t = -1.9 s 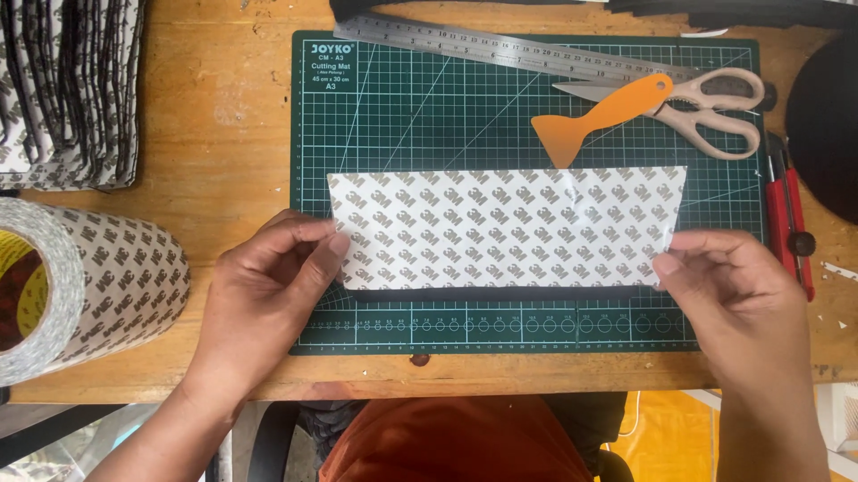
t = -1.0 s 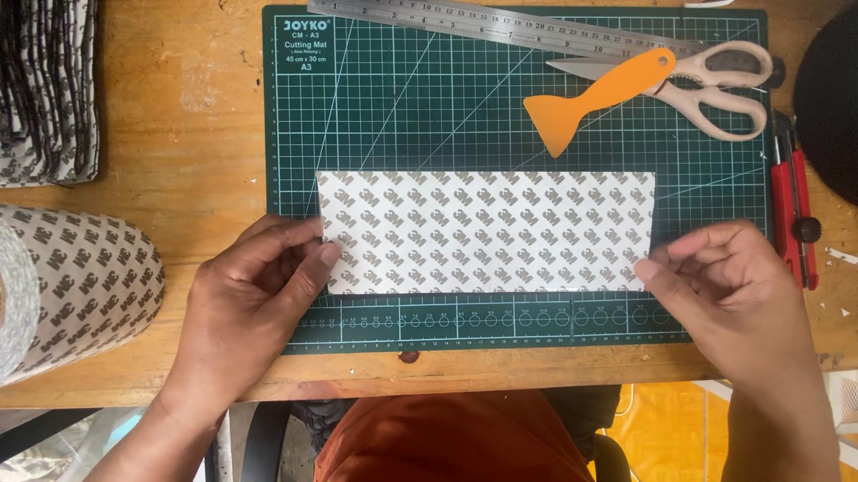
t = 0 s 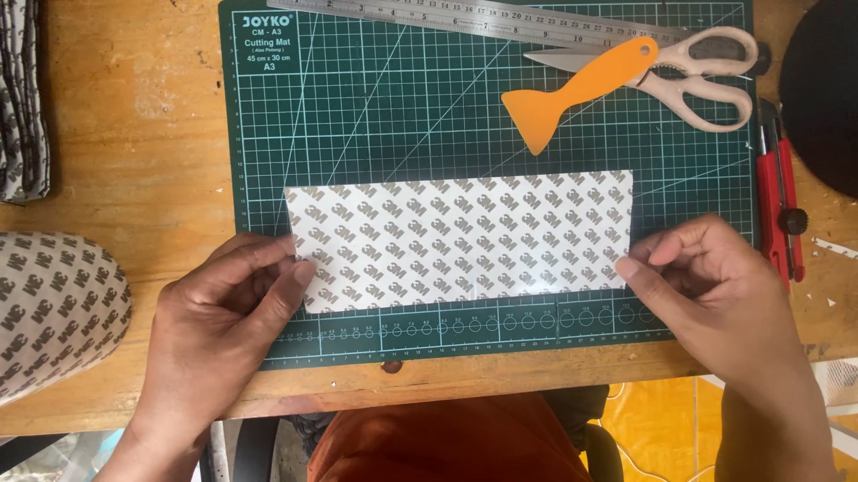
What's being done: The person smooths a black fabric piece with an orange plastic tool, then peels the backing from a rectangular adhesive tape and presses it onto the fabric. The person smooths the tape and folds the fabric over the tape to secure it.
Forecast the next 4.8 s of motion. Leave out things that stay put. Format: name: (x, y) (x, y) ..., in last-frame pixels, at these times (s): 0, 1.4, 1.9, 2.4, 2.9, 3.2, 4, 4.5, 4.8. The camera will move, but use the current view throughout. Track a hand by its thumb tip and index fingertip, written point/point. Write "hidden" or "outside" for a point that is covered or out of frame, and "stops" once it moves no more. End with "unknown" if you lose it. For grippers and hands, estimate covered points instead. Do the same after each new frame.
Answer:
rectangular white 3M adhesive tape sheet: (463, 242) (473, 243) (475, 243) (468, 242) (464, 243) (461, 245) (443, 244) (406, 252) (395, 254)
left hand: (307, 281)/(303, 248) (312, 281)/(316, 250) (313, 278)/(315, 253) (315, 281)/(312, 252) (313, 281)/(310, 253) (308, 285)/(307, 250) (266, 286)/(254, 269) (195, 289)/(196, 297) (181, 302)/(179, 279)
right hand: (626, 272)/(654, 267) (623, 276)/(647, 259) (626, 273)/(654, 257) (623, 275)/(644, 268) (622, 273)/(642, 270) (622, 276)/(643, 273) (629, 269)/(664, 270) (637, 266)/(675, 264) (634, 263)/(670, 266)

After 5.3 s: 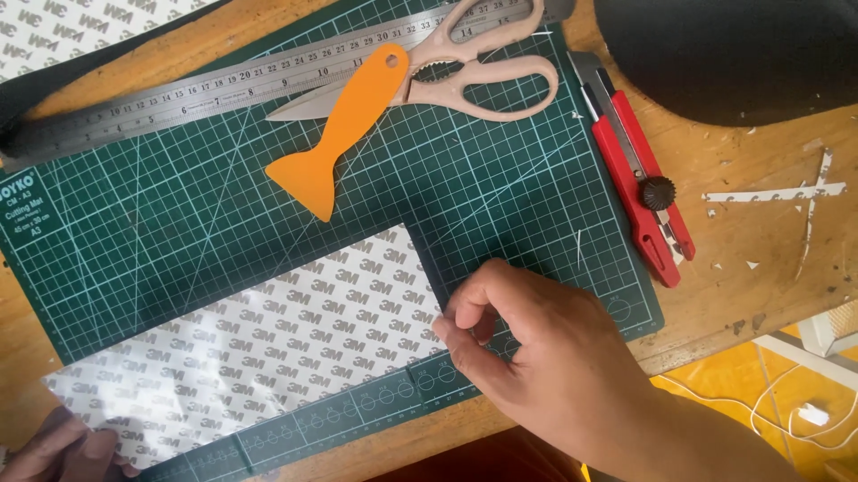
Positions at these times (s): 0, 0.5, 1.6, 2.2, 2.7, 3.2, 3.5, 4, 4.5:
rectangular white 3M adhesive tape sheet: (257, 349) (264, 343) (271, 340) stops
left hand: (113, 421)/(118, 417) (119, 417)/(122, 428) (124, 428)/(107, 403) (125, 426)/(110, 403) (127, 428)/(115, 401) (130, 427)/(107, 404) stops

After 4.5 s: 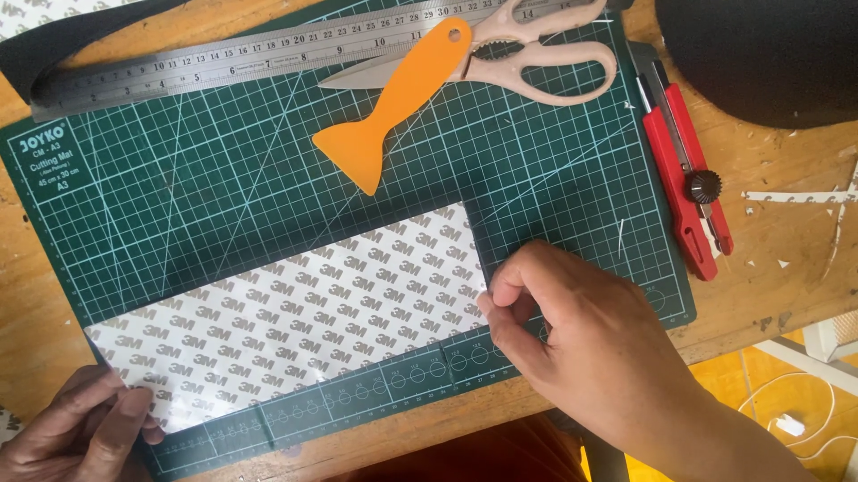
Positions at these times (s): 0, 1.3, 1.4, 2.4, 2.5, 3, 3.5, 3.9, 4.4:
rectangular white 3M adhesive tape sheet: (302, 317) (300, 318) (299, 319) (299, 319) (301, 318) (306, 319) (310, 318) (314, 315) (322, 309)
left hand: (143, 399)/(118, 371) (145, 397)/(118, 371) (145, 398)/(122, 370) (148, 395)/(130, 372) (148, 395)/(131, 373) (154, 398)/(131, 369) (155, 404)/(140, 366) stops
right hand: (493, 316)/(513, 311) (485, 315)/(485, 291) (485, 310)/(468, 274) (484, 319)/(465, 230) (487, 329)/(458, 224) (489, 321)/(457, 221) (478, 318)/(465, 219) (485, 307)/(475, 208) (503, 293)/(490, 208)

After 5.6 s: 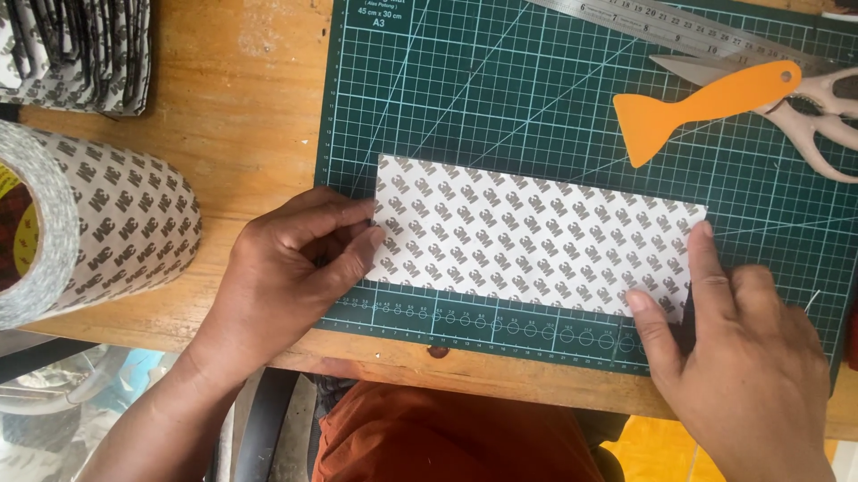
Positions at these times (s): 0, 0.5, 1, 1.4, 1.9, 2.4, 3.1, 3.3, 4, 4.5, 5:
right hand: (635, 311)/(706, 230) (635, 309)/(622, 245) (627, 302)/(626, 241) (630, 310)/(611, 233) (598, 296)/(594, 225) (584, 301)/(592, 230) (574, 303)/(581, 221) (578, 299)/(579, 218) (559, 290)/(575, 210) (538, 286)/(558, 219) (528, 284)/(560, 214)

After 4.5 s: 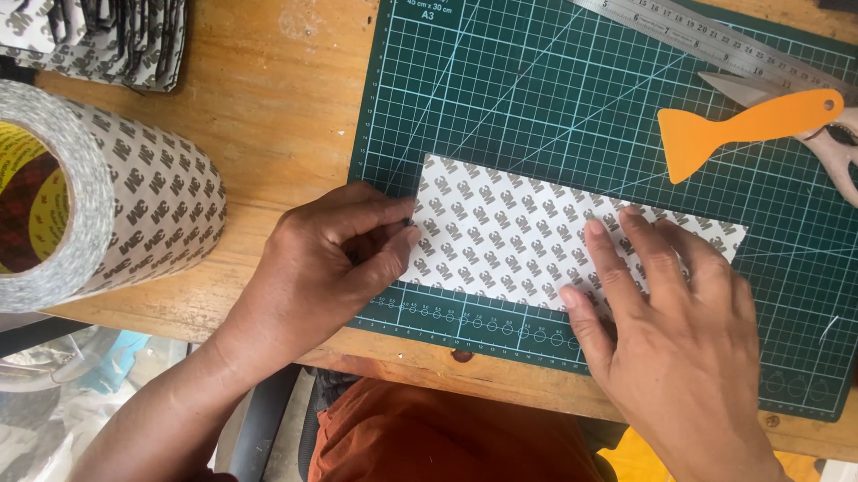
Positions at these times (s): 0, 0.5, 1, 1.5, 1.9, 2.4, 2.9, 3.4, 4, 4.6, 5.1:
right hand: (565, 296)/(591, 230) (556, 294)/(593, 226) (561, 291)/(579, 219) (559, 291)/(572, 216) (550, 288)/(558, 217) (538, 297)/(561, 214) (537, 292)/(552, 219) (505, 289)/(536, 217) (505, 293)/(527, 210) (507, 296)/(516, 209) (489, 293)/(515, 211)

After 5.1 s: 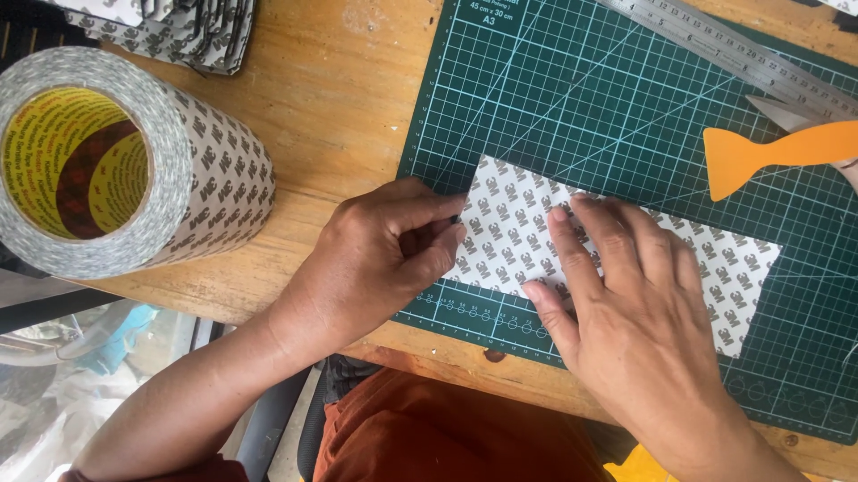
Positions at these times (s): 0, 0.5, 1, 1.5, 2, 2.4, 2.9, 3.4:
left hand: (459, 234)/(470, 205) (459, 237)/(471, 206) (458, 234)/(471, 205) (456, 233)/(469, 199) (455, 233)/(467, 196) (454, 232)/(463, 194) (447, 226)/(454, 182) (529, 354)/(532, 227)
right hand: (527, 292)/(559, 214) (530, 299)/(531, 215) (504, 286)/(531, 218) (503, 291)/(522, 230) (501, 289)/(504, 224) (504, 293)/(496, 226) (506, 294)/(495, 226) (524, 318)/(532, 258)

